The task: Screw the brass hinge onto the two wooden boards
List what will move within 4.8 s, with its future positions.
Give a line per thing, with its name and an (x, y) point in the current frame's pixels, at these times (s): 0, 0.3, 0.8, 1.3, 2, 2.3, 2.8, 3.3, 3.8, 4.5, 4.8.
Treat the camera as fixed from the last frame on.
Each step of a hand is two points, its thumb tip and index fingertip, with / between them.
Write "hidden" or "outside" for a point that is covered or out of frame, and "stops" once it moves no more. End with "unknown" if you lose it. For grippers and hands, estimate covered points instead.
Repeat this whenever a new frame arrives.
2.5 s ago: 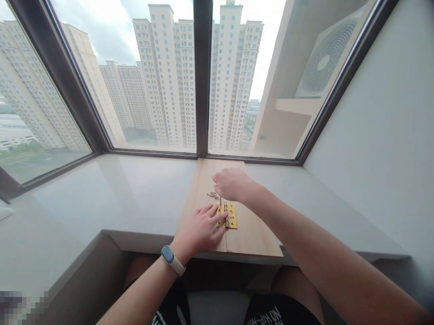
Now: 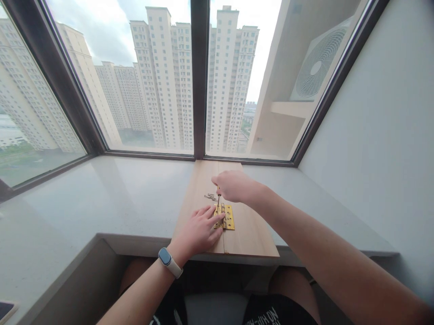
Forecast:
yellow and black screwdriver: (219, 192) (219, 192) (219, 193) (223, 180) (265, 210) (269, 211) (258, 231) (251, 235) (250, 234) (265, 208) (263, 196)
small metal screw: hidden hidden hidden hidden (207, 196) (215, 195) (225, 200) (226, 204) (231, 205) stops
left hand: (222, 229)/(226, 216) (223, 229)/(226, 216) (222, 229)/(226, 215) (222, 230)/(226, 215) (205, 195)/(206, 198) (212, 196)/(214, 197) (223, 199)/(225, 202) (225, 203)/(227, 206) (230, 202)/(234, 205) (232, 207)/(236, 210) (231, 206)/(236, 205)
right hand: (220, 192)/(220, 189) (219, 192)/(220, 189) (217, 191)/(218, 189) (223, 181)/(225, 181) (260, 206)/(267, 213) (264, 209)/(269, 216) (238, 228)/(236, 220) (231, 229)/(229, 228) (231, 230)/(228, 227) (251, 202)/(256, 213) (269, 178)/(264, 192)

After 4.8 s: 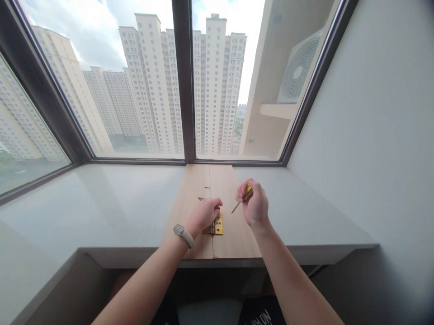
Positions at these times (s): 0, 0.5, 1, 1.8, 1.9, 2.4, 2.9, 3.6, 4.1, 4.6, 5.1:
yellow and black screwdriver: (244, 198) (230, 191) (225, 190) (218, 189) stops
left hand: (219, 210)/(223, 208) (217, 210)/(221, 209) (217, 210)/(219, 210) (216, 210)/(220, 208) (216, 210)/(219, 209) (218, 209)/(217, 211) (220, 207)/(219, 207) (221, 199)/(222, 198) (223, 196)/(224, 194) (223, 197)/(223, 191) (221, 198)/(223, 196)
right hand: (250, 180)/(245, 194) (234, 175)/(231, 187) (225, 175)/(225, 188) (220, 180)/(214, 180) (219, 180)/(217, 181) (213, 179)/(217, 180) (214, 180)/(220, 185) (218, 182)/(220, 187) (215, 182)/(224, 183) (218, 183)/(224, 188) (222, 183)/(215, 185)

